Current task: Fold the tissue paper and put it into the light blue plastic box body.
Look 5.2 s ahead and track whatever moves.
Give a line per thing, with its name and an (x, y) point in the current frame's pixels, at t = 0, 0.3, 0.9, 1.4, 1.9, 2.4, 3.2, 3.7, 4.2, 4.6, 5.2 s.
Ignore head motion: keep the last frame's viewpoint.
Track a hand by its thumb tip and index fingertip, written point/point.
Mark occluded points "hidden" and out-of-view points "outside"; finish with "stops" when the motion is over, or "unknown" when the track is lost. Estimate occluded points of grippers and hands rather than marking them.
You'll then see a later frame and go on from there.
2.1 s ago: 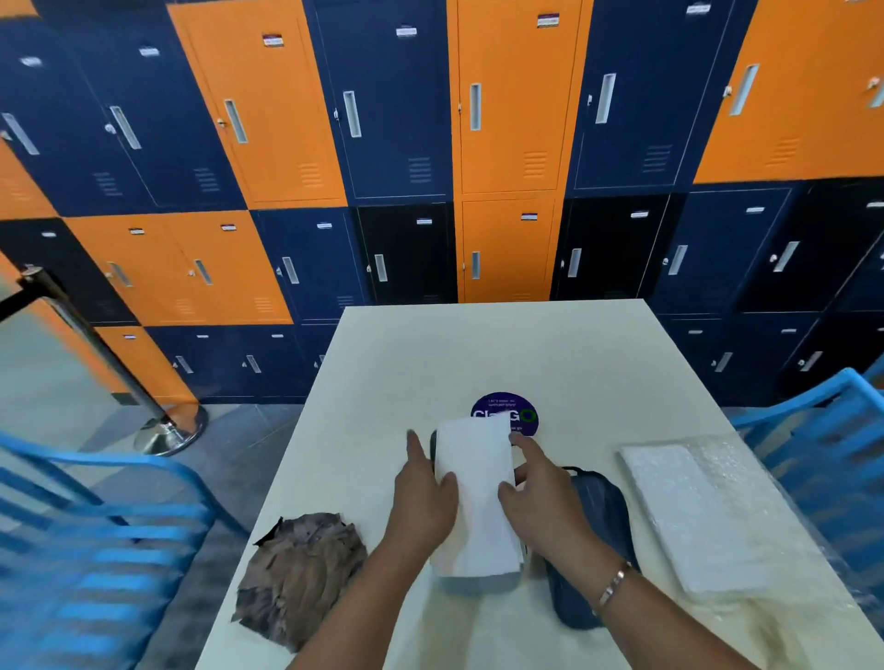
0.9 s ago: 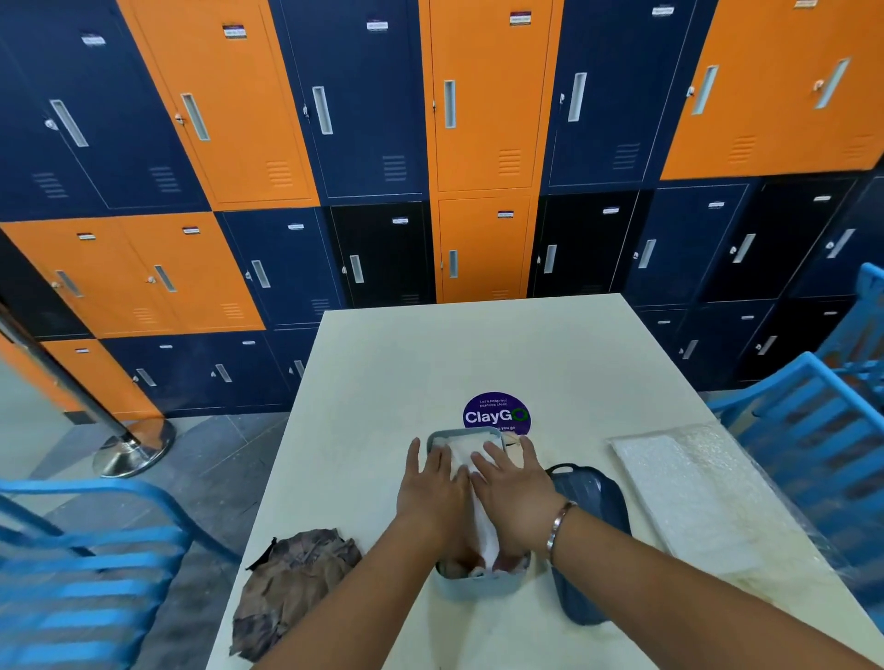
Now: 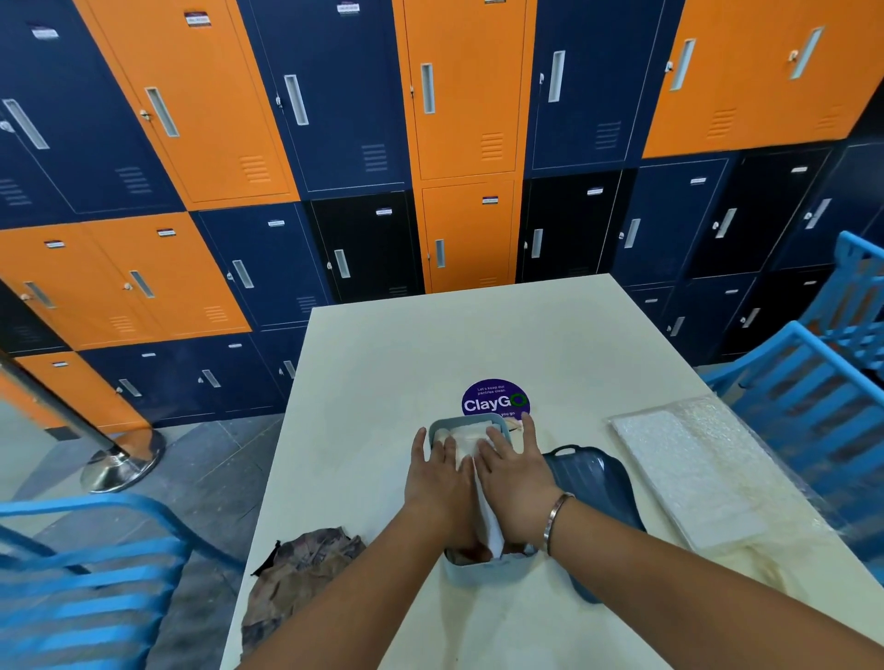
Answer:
white tissue paper stack: (682, 478) (682, 478) (682, 478) (682, 478) (682, 478) (682, 478) (675, 470) (676, 468) (676, 471) (675, 473) (719, 476)
left hand: (490, 544)/(466, 445) (488, 539)/(468, 445) (494, 535)/(475, 434) (479, 517)/(475, 443) (684, 504)/(665, 464) (709, 534)/(681, 473) (718, 539)/(681, 479) (717, 541)/(680, 477) (716, 545)/(681, 480) (712, 548)/(681, 482) (724, 556)/(690, 497)
right hand: (490, 521)/(475, 447) (496, 520)/(479, 456) (557, 477)/(555, 435) (656, 493)/(648, 461) (811, 509)/(782, 492) (743, 514)/(758, 532) (716, 489)/(718, 485) (722, 488)/(715, 485) (717, 486)/(723, 485) (706, 483)/(716, 484) (737, 486)/(736, 481)

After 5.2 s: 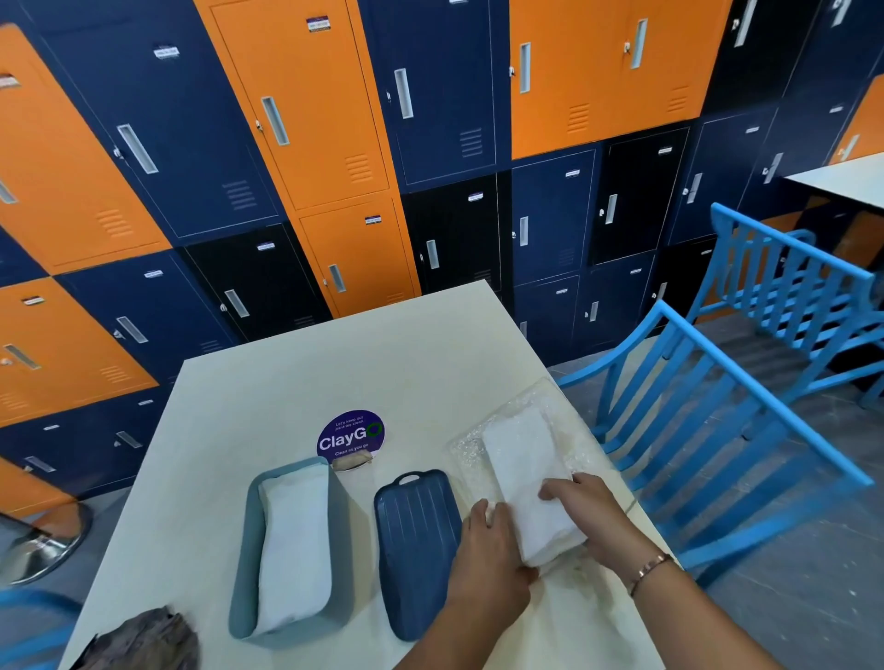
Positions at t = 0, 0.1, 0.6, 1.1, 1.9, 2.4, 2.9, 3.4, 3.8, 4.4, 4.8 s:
white tissue paper stack: (533, 483) (540, 492) (572, 527) (512, 463) (442, 493) (347, 498) (177, 534) (204, 543) (152, 552) (127, 560) (164, 561)
left hand: (537, 566)/(510, 509) (537, 568)/(511, 514) (533, 566)/(507, 513) (515, 569)/(489, 509) (426, 464)/(465, 468) (382, 460)/(375, 434) (263, 504)/(245, 472) (288, 566)/(288, 539) (290, 536)/(275, 488) (296, 540)/(287, 483) (325, 540)/(325, 502)
right hand: (542, 493)/(546, 486) (550, 495)/(554, 485) (580, 516)/(567, 504) (551, 475)/(550, 411) (485, 513)/(486, 461) (437, 477)/(425, 452) (298, 509)/(299, 477) (318, 580)/(323, 530) (288, 546)/(299, 488) (302, 530)/(303, 491) (425, 505)/(438, 493)

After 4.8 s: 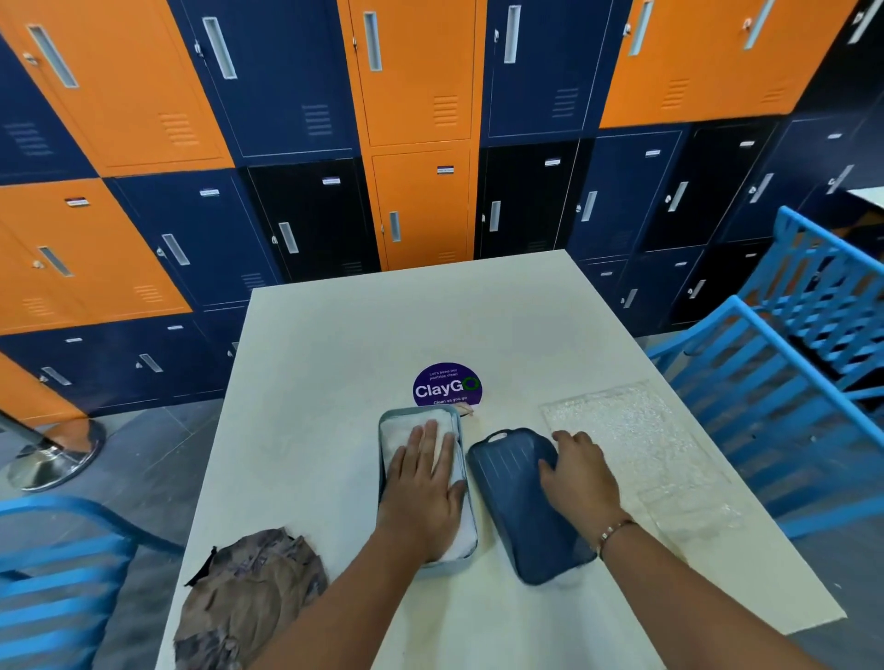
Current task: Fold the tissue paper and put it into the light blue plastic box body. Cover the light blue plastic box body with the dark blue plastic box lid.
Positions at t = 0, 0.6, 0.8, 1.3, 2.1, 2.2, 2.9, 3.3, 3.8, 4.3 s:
white tissue paper stack: (430, 485) (417, 507) (417, 507) (417, 507) hidden hidden hidden hidden hidden hidden
light blue plastic box body: (428, 490) (428, 490) (428, 490) (428, 490) (428, 490) (428, 490) (446, 506) (456, 495) (472, 481) (476, 476)
dark blue plastic box lid: (530, 504) (529, 393) (488, 349) (417, 448) (424, 469) (425, 473) (442, 482) (452, 474) (474, 461) (480, 461)
left hand: (458, 484)/(444, 448) (427, 411)/(432, 405) (374, 354)/(406, 365) (392, 458)/(377, 429) (424, 507)/(387, 467) (418, 507)/(391, 476) (437, 423)/(421, 401) (431, 407)/(415, 418) (426, 404)/(412, 432) (436, 407)/(413, 430)
right hand: (547, 463)/(554, 453) (570, 382)/(573, 352) (522, 380)/(524, 349) (452, 498)/(429, 447) (474, 516)/(451, 471) (489, 521)/(460, 478) (493, 553)/(491, 555) (479, 567)/(502, 513) (504, 507)/(510, 500) (524, 496)/(521, 500)

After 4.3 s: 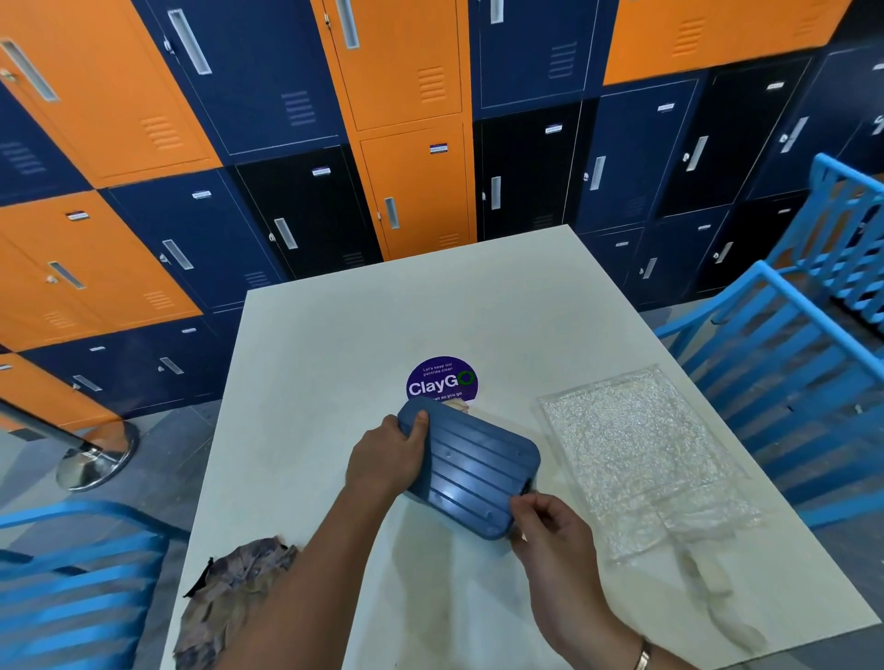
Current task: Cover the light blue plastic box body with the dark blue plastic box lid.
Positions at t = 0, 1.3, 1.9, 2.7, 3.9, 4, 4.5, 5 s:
white tissue paper stack: hidden hidden (441, 491) (431, 498) (432, 491) (431, 493) (455, 504) (443, 488)
light blue plastic box body: (464, 481) (464, 469) (441, 503) (447, 514) stops
dark blue plastic box lid: (466, 466) (467, 517) (448, 560) (460, 565) stops
left hand: (421, 409)/(402, 432) (381, 457)/(391, 476) (367, 554)/(374, 532) (404, 478)/(408, 448) (408, 485)/(424, 457) (414, 490)/(434, 471) (436, 506)/(455, 490) (417, 472)/(417, 486)
right hand: (511, 504)/(506, 509) (540, 455)/(528, 443) (535, 550)/(518, 515) (486, 538)/(467, 523) (433, 475)/(468, 495) (437, 486)/(472, 504) (444, 516)/(469, 509) (436, 461)/(430, 470)

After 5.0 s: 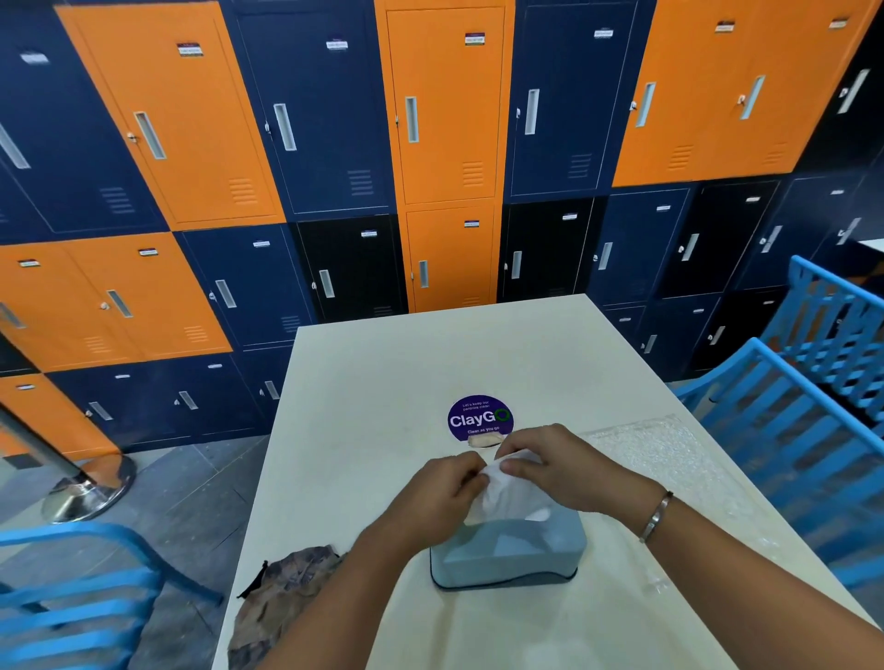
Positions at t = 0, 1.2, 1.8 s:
white tissue paper stack: (506, 492) (499, 475) (499, 441)
light blue plastic box body: (506, 533) (505, 528) (500, 486)
dark blue plastic box lid: (506, 580) (505, 579) (501, 537)
left hand: (482, 476)/(480, 490) (488, 531)/(462, 473) (492, 517)/(462, 447)
right hand: (504, 464)/(500, 470) (524, 522)/(539, 465) (518, 504)/(520, 473)

